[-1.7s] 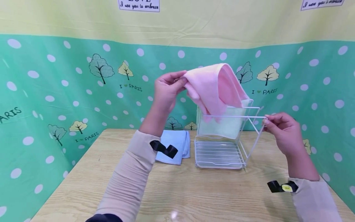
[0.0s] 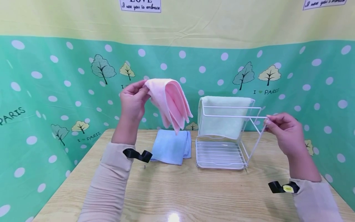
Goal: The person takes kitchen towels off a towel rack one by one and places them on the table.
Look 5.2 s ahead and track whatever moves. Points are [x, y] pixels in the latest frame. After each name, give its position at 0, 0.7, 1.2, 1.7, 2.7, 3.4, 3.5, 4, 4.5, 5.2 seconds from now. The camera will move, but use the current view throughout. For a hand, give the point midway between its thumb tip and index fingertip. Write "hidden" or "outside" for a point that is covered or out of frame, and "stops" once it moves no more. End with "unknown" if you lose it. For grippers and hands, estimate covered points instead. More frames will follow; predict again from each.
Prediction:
pink towel: [170, 101] [165, 110] [160, 118] [160, 128] [140, 146] [133, 149] [133, 149] [133, 149] [134, 149] [136, 146]
left hand: [145, 82] [141, 93] [137, 102] [138, 114] [118, 136] [110, 149] [109, 150] [110, 154] [116, 157] [130, 150]

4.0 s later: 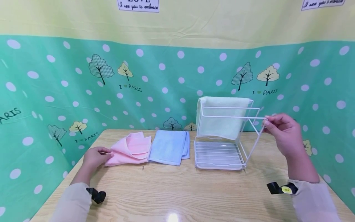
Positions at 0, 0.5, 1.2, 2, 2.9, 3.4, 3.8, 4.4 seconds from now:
left hand: [108, 155] [114, 157] [128, 151] [132, 149] [134, 150] [140, 142] [143, 140] [147, 140]

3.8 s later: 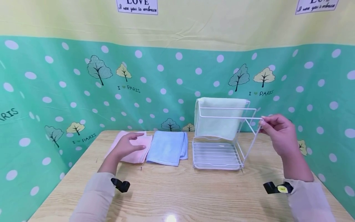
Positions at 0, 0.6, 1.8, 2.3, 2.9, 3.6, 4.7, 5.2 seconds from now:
left hand: [141, 141] [145, 141] [160, 140] [167, 137] [172, 130] [180, 120] [195, 105] [202, 101]

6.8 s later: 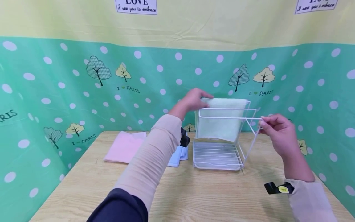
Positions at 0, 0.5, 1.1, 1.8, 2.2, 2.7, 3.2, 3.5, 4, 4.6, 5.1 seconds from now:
light green towel: [220, 118] [217, 118] [214, 114] [213, 108] [212, 104] [211, 98] [207, 88] [201, 83] [184, 81] [166, 90] [158, 103]
left hand: [210, 102] [210, 100] [207, 93] [198, 87] [195, 83] [192, 77] [184, 72] [176, 69] [158, 66] [139, 73] [134, 86]

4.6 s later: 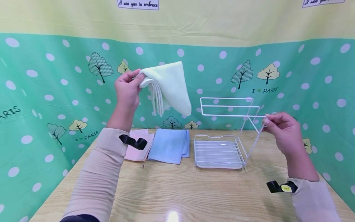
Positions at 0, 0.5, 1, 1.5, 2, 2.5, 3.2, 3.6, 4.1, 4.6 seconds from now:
light green towel: [167, 87] [160, 100] [158, 115] [157, 134] [153, 158] [148, 169] [145, 162] [146, 163] [146, 165] [146, 176]
left hand: [140, 70] [135, 84] [134, 99] [131, 119] [127, 140] [128, 150] [129, 145] [124, 148] [125, 154] [127, 165]

